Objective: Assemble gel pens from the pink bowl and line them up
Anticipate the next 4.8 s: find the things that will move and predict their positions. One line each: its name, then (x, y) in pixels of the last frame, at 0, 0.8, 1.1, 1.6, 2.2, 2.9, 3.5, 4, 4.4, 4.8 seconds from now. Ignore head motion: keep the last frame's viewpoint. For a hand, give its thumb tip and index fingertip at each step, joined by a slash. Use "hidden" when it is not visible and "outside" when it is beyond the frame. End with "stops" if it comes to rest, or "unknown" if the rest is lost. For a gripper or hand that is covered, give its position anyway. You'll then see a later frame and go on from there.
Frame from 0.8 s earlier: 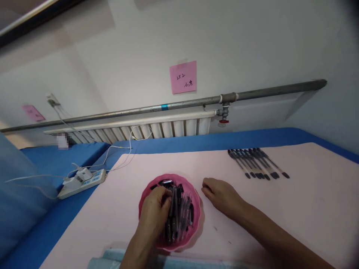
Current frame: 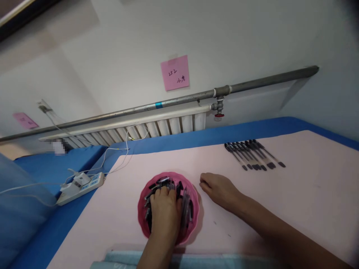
black ink refill: hidden (161, 182) (165, 185) (154, 183) (160, 183) (168, 184) (165, 187) (157, 185) (166, 181) (172, 182)
clear gel pen barrel: hidden hidden (178, 202) (199, 179) (196, 182) (199, 186) (191, 197) (179, 199) (173, 191) (176, 188)
left hand: (177, 198)/(175, 197) (165, 186)/(165, 189) (167, 184)/(167, 189) (155, 181)/(154, 182) (159, 182)/(160, 181) (161, 183)/(161, 182) (166, 184)/(165, 185) (160, 181)/(159, 184) (167, 185)/(167, 181) (176, 189)/(179, 186)
right hand: (203, 182)/(204, 188) (189, 210)/(186, 214) (188, 206)/(186, 214) (183, 182)/(182, 185) (182, 184)/(181, 182) (185, 188)/(181, 186) (182, 197)/(174, 197) (184, 187)/(179, 194) (182, 201)/(173, 202) (181, 197)/(175, 198)

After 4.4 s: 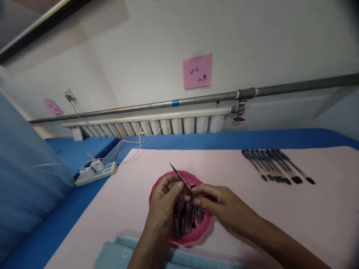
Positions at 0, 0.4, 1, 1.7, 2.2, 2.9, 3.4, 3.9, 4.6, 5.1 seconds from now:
clear gel pen barrel: (188, 189) (191, 187) (163, 179) (165, 180) (168, 181) (169, 180) (174, 184) stops
left hand: (183, 182)/(182, 179) (191, 188)/(193, 185) (163, 174)/(164, 172) (165, 175)/(167, 174) (167, 176)/(170, 175) (174, 179)/(172, 179) (181, 180)/(179, 181) (182, 182)/(180, 182) stops
right hand: (197, 201)/(188, 200) (196, 196)/(190, 196) (203, 193)/(197, 195) (201, 193)/(195, 194) (204, 196)/(203, 201) (202, 182)/(191, 179) (196, 186)/(196, 186) (198, 188)/(195, 190) (197, 192)/(196, 198) (199, 188)/(201, 199)

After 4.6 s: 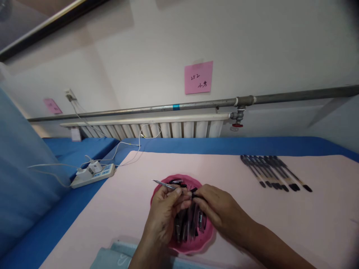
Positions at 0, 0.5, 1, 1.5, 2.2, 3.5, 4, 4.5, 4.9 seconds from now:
clear gel pen barrel: (174, 189) (176, 189) (178, 192) (187, 195) (189, 194) (189, 192) (188, 191) (198, 186) (200, 189)
black pen end plug: (194, 194) (195, 197) (185, 213) hidden hidden hidden hidden (189, 199) hidden
black pen grip: hidden hidden hidden (204, 169) (203, 173) (197, 178) (194, 180) (208, 171) (208, 172)
left hand: (183, 187)/(179, 186) (183, 187)/(180, 189) (182, 185)/(182, 182) (189, 195)/(191, 189) (193, 198)/(195, 193) (190, 189)/(191, 199) (187, 185)/(184, 194) (187, 188)/(188, 199) (194, 196)/(197, 205)
right hand: (197, 198)/(196, 203) (199, 193)/(201, 204) (199, 189)/(193, 190) (208, 169)/(201, 168) (211, 172)/(200, 171) (193, 178)/(194, 184) (192, 180)/(188, 185) (209, 164)/(208, 168) (210, 164)/(209, 168)

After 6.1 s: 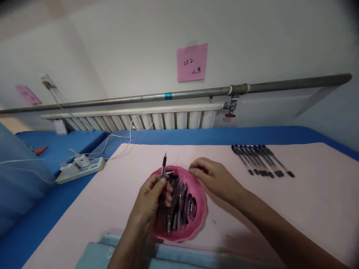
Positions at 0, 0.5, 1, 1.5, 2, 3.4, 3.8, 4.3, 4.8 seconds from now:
clear gel pen barrel: (162, 178) (151, 180) (156, 180) (160, 182) (163, 182) (177, 188) (176, 188) (177, 189) (179, 194)
black pen grip: (164, 161) (150, 161) (156, 162) (162, 164) (165, 165) (184, 177) (183, 176) (184, 178) (188, 184)
silver pen tip cone: hidden hidden hidden hidden hidden (190, 167) (190, 166) (191, 167) (194, 175)
left hand: (169, 178)/(169, 179) (160, 174)/(156, 179) (165, 176)/(162, 179) (168, 178)/(166, 182) (170, 179)/(168, 184) (181, 182)/(177, 197) (180, 182)/(176, 197) (180, 184)/(179, 197) (185, 185)/(187, 199)
right hand: (191, 170)/(188, 174) (191, 186)/(183, 189) (187, 181)/(184, 182) (189, 181)/(187, 182) (185, 182)/(182, 182) (191, 163)/(189, 161) (191, 167)/(189, 165) (192, 169)/(191, 165) (193, 178)/(188, 168)

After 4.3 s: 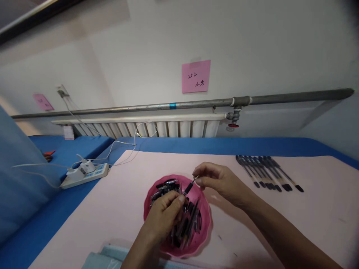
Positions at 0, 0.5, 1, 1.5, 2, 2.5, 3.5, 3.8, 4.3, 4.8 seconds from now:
clear gel pen barrel: (181, 200) (184, 205) (184, 203) (182, 197) (181, 198) (180, 199) (215, 181) (216, 191) (224, 194) outside
black pen end plug: hidden hidden hidden hidden hidden hidden (206, 205) (212, 225) (223, 242) outside
black pen grip: (188, 188) (192, 195) (191, 191) (189, 186) (187, 186) (186, 186) (225, 162) (226, 170) (235, 167) (214, 246)
silver pen tip cone: (196, 178) (198, 186) (196, 184) (192, 179) (191, 179) (190, 180) (229, 154) (228, 160) (237, 156) (203, 232)
left hand: (184, 194)/(183, 208) (190, 196)/(191, 211) (187, 194)/(191, 207) (186, 189)/(189, 203) (183, 189)/(186, 202) (182, 191)/(184, 204) (196, 215)/(198, 215) (198, 217)/(196, 210) (204, 214)/(200, 210) (183, 213)/(175, 206)
right hand: (197, 180)/(195, 176) (198, 189)/(192, 179) (192, 180)/(197, 185) (190, 175)/(191, 182) (190, 177)/(189, 180) (190, 178)/(189, 182) (220, 163)/(217, 171) (221, 173)/(219, 185) (235, 169)/(220, 172) (217, 257)/(215, 262)

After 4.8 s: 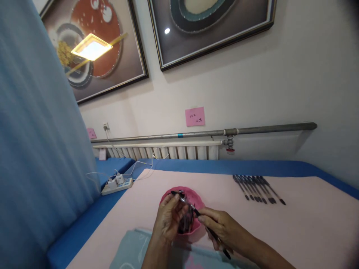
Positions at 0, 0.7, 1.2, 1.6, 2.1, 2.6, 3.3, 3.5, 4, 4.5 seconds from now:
clear gel pen barrel: (211, 232) (231, 227) (289, 191) (281, 190) hidden hidden (279, 186) stops
black pen end plug: (227, 254) (245, 252) hidden hidden hidden hidden hidden hidden hidden hidden
pen cap with black clip: (178, 197) (208, 201) (277, 181) hidden hidden hidden hidden hidden hidden hidden
black ink refill: hidden hidden hidden hidden hidden hidden (182, 199) (179, 194) (159, 197) (163, 197)
clear gel pen barrel: hidden hidden hidden hidden hidden hidden (185, 198) (185, 203) (189, 214) (190, 215)
left hand: (181, 194)/(179, 194) (209, 217)/(206, 219) unknown
right hand: (198, 216)/(199, 224) (213, 210)/(216, 210) (280, 189)/(281, 187) (273, 184)/(272, 187) (213, 173)/(207, 173) (204, 170)/(199, 173) (188, 194)/(193, 203) (182, 198)/(182, 203) (192, 217)/(197, 225) (191, 217)/(193, 225)

